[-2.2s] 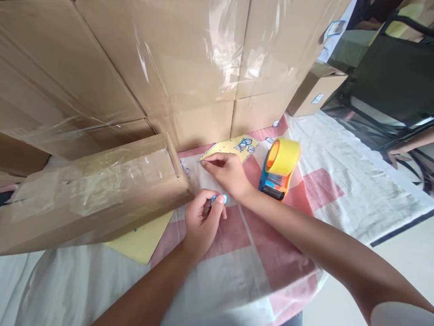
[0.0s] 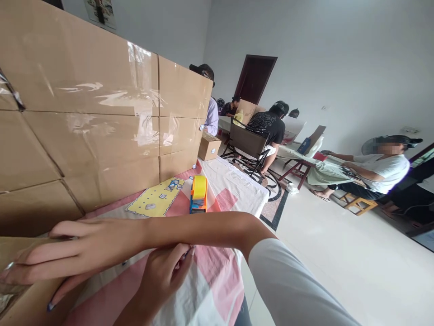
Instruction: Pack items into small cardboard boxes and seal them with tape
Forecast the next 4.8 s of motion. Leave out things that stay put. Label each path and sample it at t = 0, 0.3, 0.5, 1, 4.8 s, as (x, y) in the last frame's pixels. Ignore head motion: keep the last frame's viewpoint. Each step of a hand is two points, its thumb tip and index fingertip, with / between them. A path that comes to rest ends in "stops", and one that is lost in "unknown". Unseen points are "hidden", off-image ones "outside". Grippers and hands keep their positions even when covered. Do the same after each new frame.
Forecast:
sealed cardboard box with label: hidden (24, 287) (15, 290) outside (16, 288)
small blue and white sticker: hidden hidden hidden (173, 233) (204, 129)
left hand: (190, 251)/(190, 259) (192, 253)/(189, 264) (191, 254)/(188, 265) (176, 233)/(177, 239) outside

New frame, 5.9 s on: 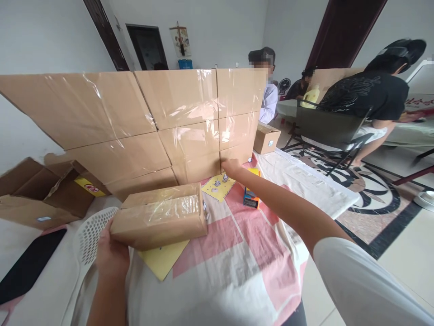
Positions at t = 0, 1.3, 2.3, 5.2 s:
sealed cardboard box with label: (161, 217) (278, 146) stops
cardboard box with torn flaps: (41, 193) (41, 193) hidden (196, 202)
left hand: (106, 226)/(120, 217) (149, 225)/(157, 208) unknown

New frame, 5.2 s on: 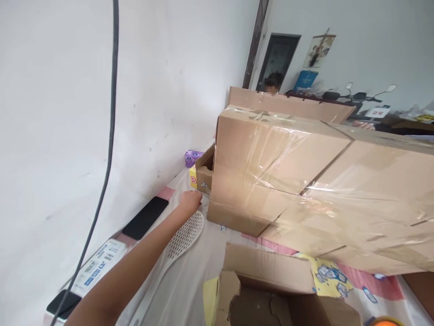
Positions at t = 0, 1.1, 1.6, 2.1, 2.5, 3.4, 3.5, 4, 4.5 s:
cardboard box with torn flaps: (278, 294) (278, 294) (278, 294) (278, 294) (278, 294) outside outside (265, 319) (258, 300)
purple tissue pack: (193, 158) hidden hidden outside outside outside outside hidden hidden

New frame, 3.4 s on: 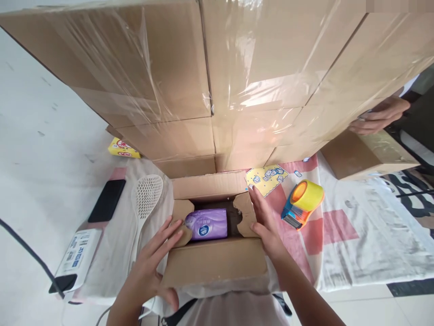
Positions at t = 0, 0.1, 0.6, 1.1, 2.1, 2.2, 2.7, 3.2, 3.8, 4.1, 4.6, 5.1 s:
cardboard box with torn flaps: (214, 231) (213, 230) (216, 217) (210, 209) (203, 209) stops
tape dispenser with yellow roll: (303, 204) (303, 204) (303, 204) (303, 204) (300, 207) (301, 209) (301, 207) (298, 207) (294, 210) (289, 208) stops
left hand: (176, 312)/(181, 232) (178, 277)/(178, 226) (190, 232)/(194, 220) (206, 227)/(207, 206) (241, 237)/(240, 223) (280, 240)/(273, 229) (294, 220)/(289, 223) (301, 229)/(291, 227) (293, 233)/(290, 230) (288, 233)/(291, 231) (287, 234)/(287, 237) (281, 237)/(279, 242)
right hand: (250, 223)/(252, 190) (249, 221)/(253, 188) (255, 212)/(245, 194) (327, 195)/(333, 188) (313, 200)/(298, 195) (312, 201)/(297, 197) (318, 205)/(301, 214) (319, 203)/(305, 216) (297, 204)/(287, 197) (292, 203)/(286, 197) (290, 199)/(285, 193) (289, 203)/(284, 193)

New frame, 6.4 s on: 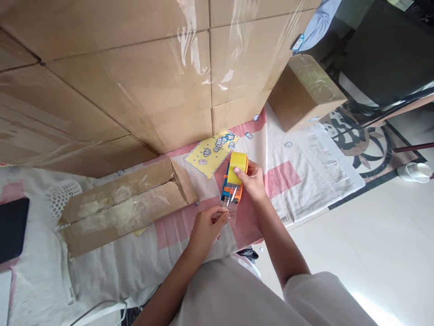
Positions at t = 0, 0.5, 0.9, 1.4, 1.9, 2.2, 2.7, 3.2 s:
tape dispenser with yellow roll: (234, 177) (236, 182) (236, 183) (230, 181) (238, 181) (239, 184) (246, 181) (264, 166)
left hand: (227, 214)/(229, 214) (229, 219)/(230, 223) (229, 223)/(231, 224) (228, 221)/(229, 223) (231, 219)/(229, 221) (231, 214)/(229, 222) (234, 212)/(227, 228) (224, 207)/(224, 209)
right hand: (232, 167)/(231, 162) (253, 158)/(240, 174) (257, 156)/(250, 177) (223, 179)/(225, 168) (235, 167)/(233, 168) (238, 164)/(233, 171) (246, 160)/(241, 170) (273, 162)/(266, 154)

